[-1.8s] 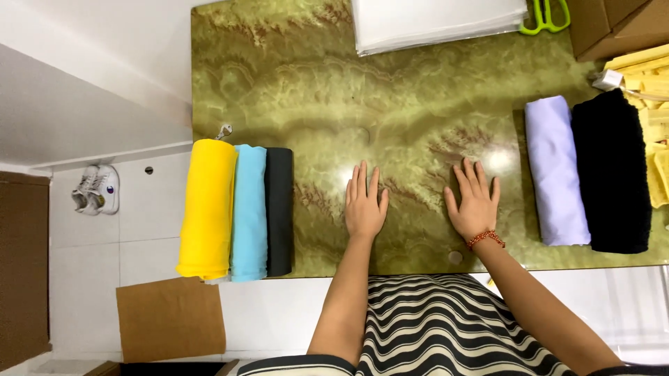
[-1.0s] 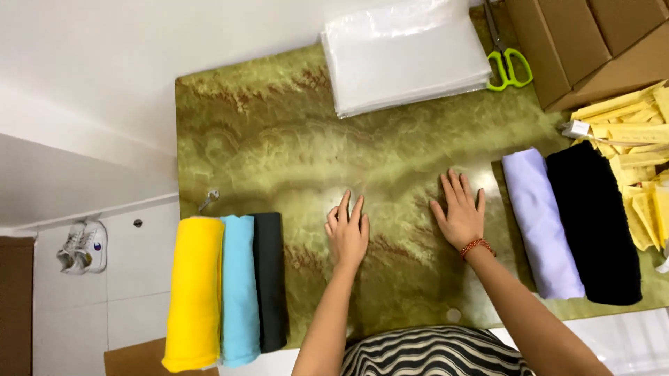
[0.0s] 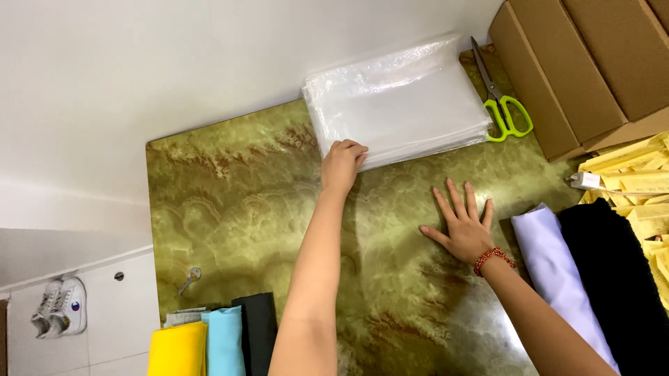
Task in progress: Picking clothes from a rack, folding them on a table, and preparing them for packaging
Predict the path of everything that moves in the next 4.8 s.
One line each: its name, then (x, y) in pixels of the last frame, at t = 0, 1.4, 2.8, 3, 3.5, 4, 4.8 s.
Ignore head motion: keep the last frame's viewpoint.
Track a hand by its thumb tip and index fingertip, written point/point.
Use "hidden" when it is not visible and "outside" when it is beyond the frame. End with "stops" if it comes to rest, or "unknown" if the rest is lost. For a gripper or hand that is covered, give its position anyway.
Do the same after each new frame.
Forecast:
clear plastic zip bag: (397, 104) (430, 192) (424, 252) (482, 255) (520, 294) (526, 275) (457, 259)
clear plastic zip bag: hidden (409, 183) (409, 183) (416, 226) (414, 184) (426, 106) (418, 137)
left hand: (365, 157)/(367, 152) (370, 254)/(372, 248) (411, 321)/(409, 310) (380, 278)/(381, 270) (381, 240)/(389, 229) (351, 75)/(360, 66) (392, 190)/(387, 178)
right hand: (420, 227)/(433, 189) (455, 240)/(460, 238) (456, 279)/(458, 274) (528, 278)/(534, 275) (567, 316)/(566, 316) (562, 288)/(562, 281) (496, 277)/(494, 273)

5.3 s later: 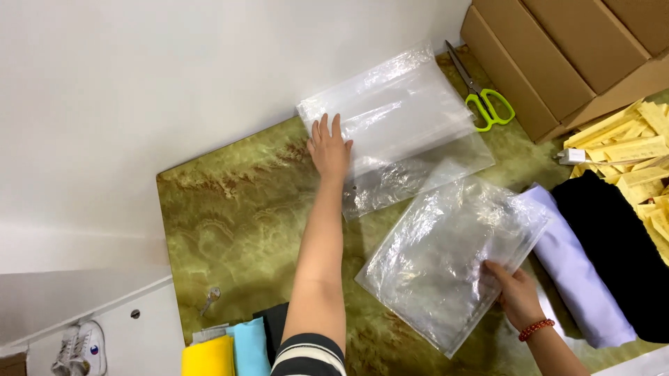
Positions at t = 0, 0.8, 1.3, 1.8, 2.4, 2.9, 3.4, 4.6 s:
clear plastic zip bag: (455, 256) (440, 233) (440, 233) (440, 233) (440, 233) (440, 233) (440, 233) (431, 243)
clear plastic zip bag: (408, 146) (401, 154) (394, 124) (370, 114) (366, 135) (355, 126) (371, 116) (386, 134)
left hand: (350, 141)/(337, 115) (335, 137)/(333, 133) (319, 105)/(321, 105) (298, 112)/(290, 113) (289, 120)/(291, 121) (269, 129)/(274, 135) (294, 116)/(275, 108) (460, 322)/(455, 290)
right hand: (487, 264)/(486, 262) (483, 180)/(515, 164) (480, 98)/(482, 101) (424, 87)/(429, 72) (389, 76)/(404, 50) (388, 68)/(398, 69) (428, 83)/(441, 101) (485, 264)/(494, 248)

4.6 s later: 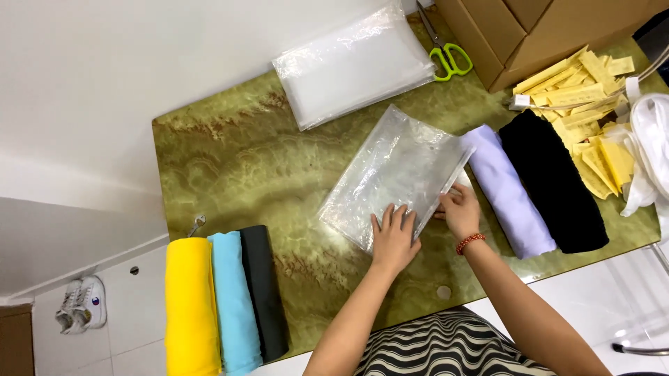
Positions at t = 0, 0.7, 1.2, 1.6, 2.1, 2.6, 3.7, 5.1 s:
clear plastic zip bag: (397, 180) (374, 157) (359, 164) (370, 160) (381, 159) (380, 159) (367, 163) (347, 177)
left hand: (415, 241)/(412, 214) (310, 219)/(313, 224) (392, 233)/(387, 234) (369, 230)/(367, 230) (348, 244)/(343, 243) (359, 242)/(355, 247) (332, 249)/(333, 259) (375, 256)/(373, 251)
right hand: (441, 194)/(451, 183) (456, 119)/(450, 113) (374, 163)/(367, 149) (404, 229)/(405, 224) (369, 253)/(368, 258) (360, 252)/(358, 260) (401, 229)/(401, 237) (455, 186)/(452, 194)

